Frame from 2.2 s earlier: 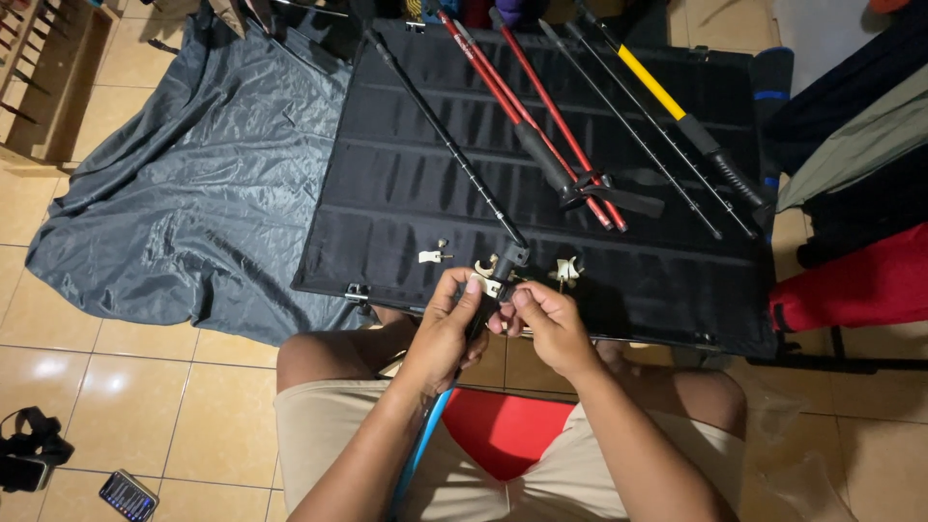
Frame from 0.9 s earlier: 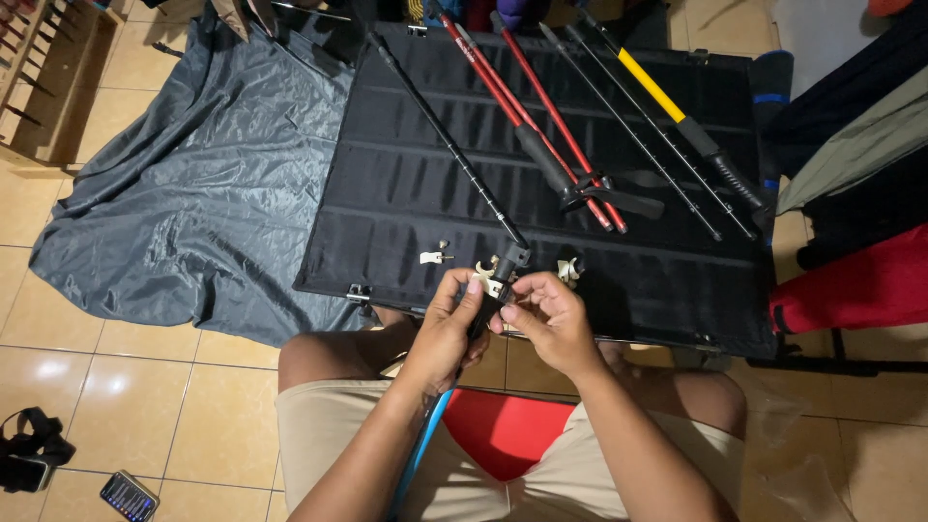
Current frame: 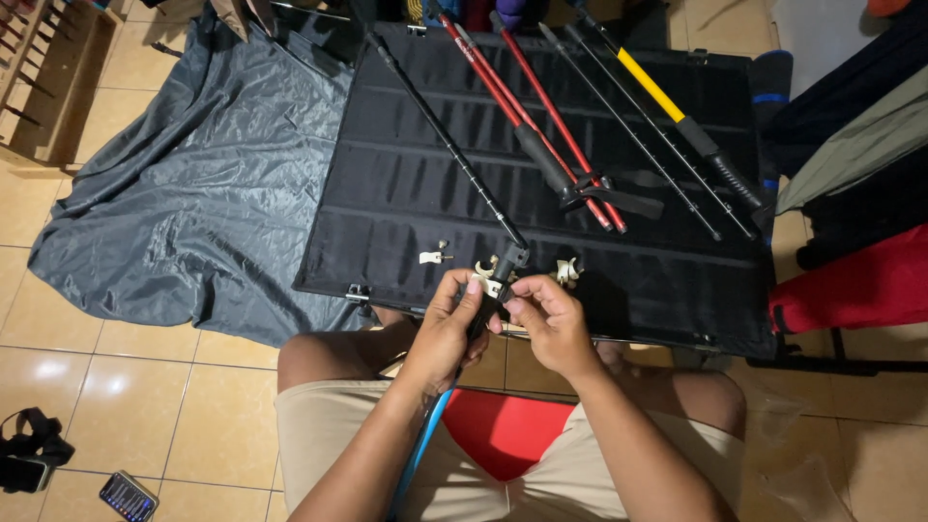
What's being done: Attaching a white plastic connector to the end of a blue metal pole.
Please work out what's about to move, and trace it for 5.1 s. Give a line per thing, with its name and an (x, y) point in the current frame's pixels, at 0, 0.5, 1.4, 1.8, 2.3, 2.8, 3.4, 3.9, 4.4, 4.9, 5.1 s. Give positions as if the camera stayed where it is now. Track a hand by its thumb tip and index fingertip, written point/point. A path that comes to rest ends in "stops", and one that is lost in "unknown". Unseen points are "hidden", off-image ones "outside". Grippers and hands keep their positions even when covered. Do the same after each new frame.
left hand: (473, 279)/(482, 279) (478, 282)/(487, 284) (484, 285)/(492, 294) (486, 297)/(483, 283) (491, 298)/(493, 284) (480, 291)/(484, 282) stops

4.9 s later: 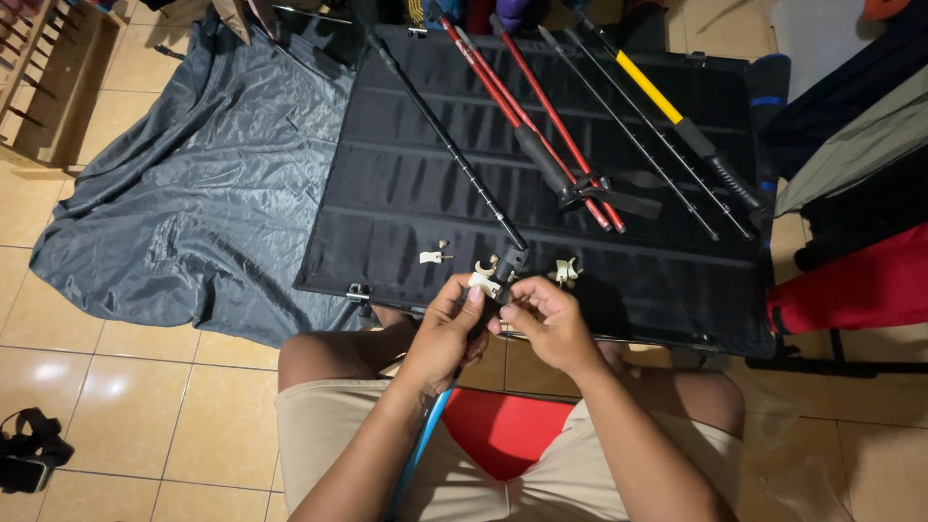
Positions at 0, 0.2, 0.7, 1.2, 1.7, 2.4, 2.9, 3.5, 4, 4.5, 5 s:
blue and black trekking pole: (442, 397) (443, 398) (448, 398) (448, 397) (453, 398) (460, 401) (461, 401) (457, 401) (403, 399) (382, 394) (377, 397)
white plastic lever connector: (484, 284) (486, 286) (491, 288) (492, 289) (501, 295) (512, 303) (513, 303) (507, 301) (436, 288) (405, 287) (402, 294)
white plastic lever connector: (432, 257) (432, 257) (432, 257) (432, 257) (432, 257) (432, 257) (432, 257) (432, 257) (432, 257) (451, 252) (471, 248)
left hand: (476, 286)/(488, 285) (479, 288)/(489, 286) (477, 279)/(496, 302) (480, 276)/(499, 309) (486, 281)/(501, 309) (500, 296)/(512, 312) (509, 301)/(516, 311) (510, 308)/(516, 293) (430, 290)/(442, 279) (402, 285)/(416, 277) (397, 294)/(412, 283)
right hand: (501, 309)/(505, 301) (506, 305)/(506, 304) (518, 294)/(506, 313) (517, 294)/(510, 314) (529, 287)/(517, 301) (539, 275)/(531, 289) (540, 271)/(536, 292) (534, 273)/(529, 294) (532, 277)/(530, 280) (470, 272)/(467, 264) (441, 266)/(445, 262)

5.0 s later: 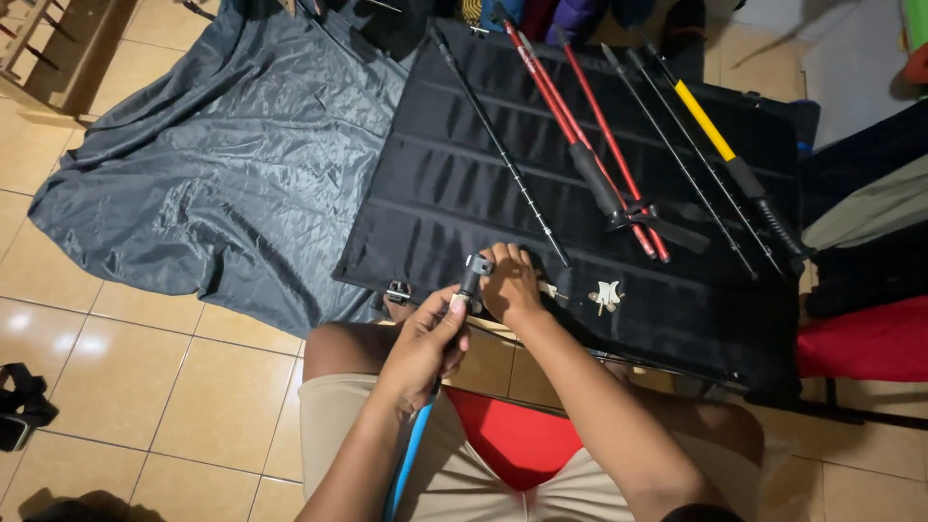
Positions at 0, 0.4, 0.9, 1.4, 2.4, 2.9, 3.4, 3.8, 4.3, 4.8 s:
blue and black trekking pole: (429, 402) (460, 404) (512, 421) (511, 425) (520, 431) (521, 431) (502, 424) (445, 421) (415, 423) (434, 432)
white plastic lever connector: (463, 300) (512, 319) (569, 346) (568, 352) (584, 361) (586, 363) (554, 343) (481, 336) (448, 335) (474, 346)
white plastic lever connector: (531, 260) (547, 259) (674, 283) (669, 286) (657, 323) (629, 328) (603, 313) (508, 302) (458, 302) (493, 315)
small white thumb nut: (490, 250) (490, 250) (490, 250) (490, 250) (490, 250) (490, 250) (490, 250) (490, 250) (502, 263) (518, 279)
left hand: (460, 300)/(471, 290) (507, 302)/(522, 300) (571, 315)/(596, 341) (563, 321)/(575, 351) (585, 348)/(591, 344) (588, 333)/(594, 348) (576, 299)/(580, 338) (496, 293)/(511, 329) (458, 296)/(476, 328) (487, 307)/(502, 342)
right hand: (482, 272)/(486, 268) (545, 271)/(551, 262) (646, 284)/(646, 283) (642, 287)/(641, 287) (628, 325)/(631, 328) (609, 317)/(614, 316) (612, 289)/(601, 291) (547, 294)/(552, 286) (484, 263)/(477, 258) (530, 286)/(520, 280)

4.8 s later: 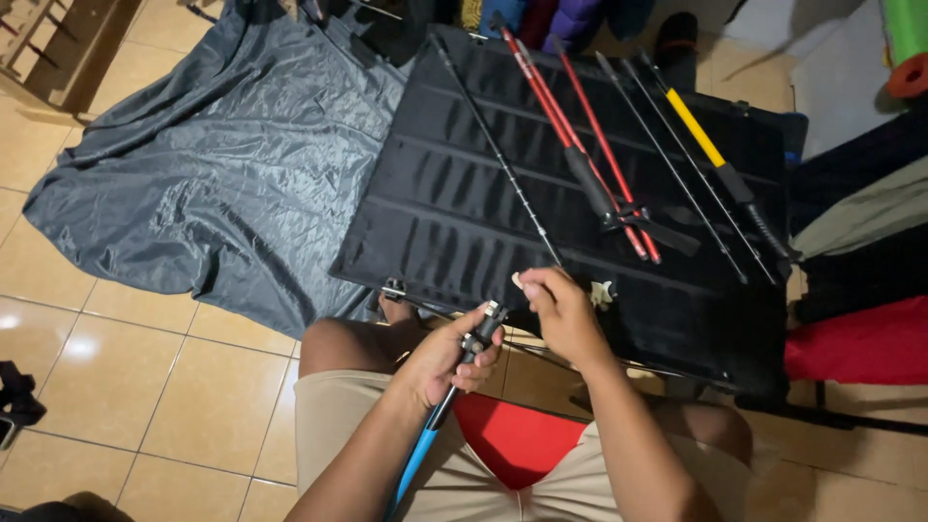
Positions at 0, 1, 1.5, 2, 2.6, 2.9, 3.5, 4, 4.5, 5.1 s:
blue and black trekking pole: (432, 426) (477, 495) (487, 490) stops
white plastic lever connector: (473, 342) (532, 399) (539, 405) stops
white plastic lever connector: (493, 309) (562, 358) (570, 362) stops
small white thumb nut: (516, 277) (576, 378) (593, 386) (599, 392) (588, 381) (585, 375) (581, 367) stops
left hand: (486, 304)/(500, 338) (559, 348)/(564, 391) stops
right hand: (528, 285)/(518, 278) (569, 380)/(582, 365) (581, 386)/(598, 378) (584, 389)/(601, 383) (594, 377)/(595, 365) (591, 370)/(586, 360) (585, 364)/(574, 356) (589, 364)/(582, 356) (586, 359)/(569, 367) (578, 368)/(576, 354)

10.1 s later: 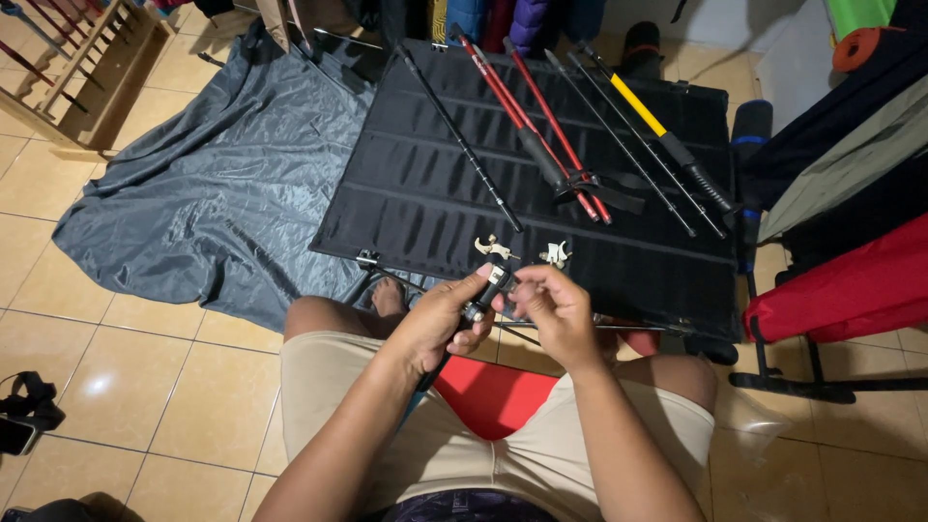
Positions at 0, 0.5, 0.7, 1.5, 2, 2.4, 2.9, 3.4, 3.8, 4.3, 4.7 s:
right hand: (521, 285)/(515, 281) (531, 278)/(512, 293) (500, 305)/(513, 279) (523, 283)/(512, 298) (521, 287)/(512, 295) (505, 297)/(511, 284) (503, 301)/(516, 279) (500, 303)/(513, 278) (527, 282)/(511, 285) (518, 283)/(506, 286) (508, 296)/(516, 282)

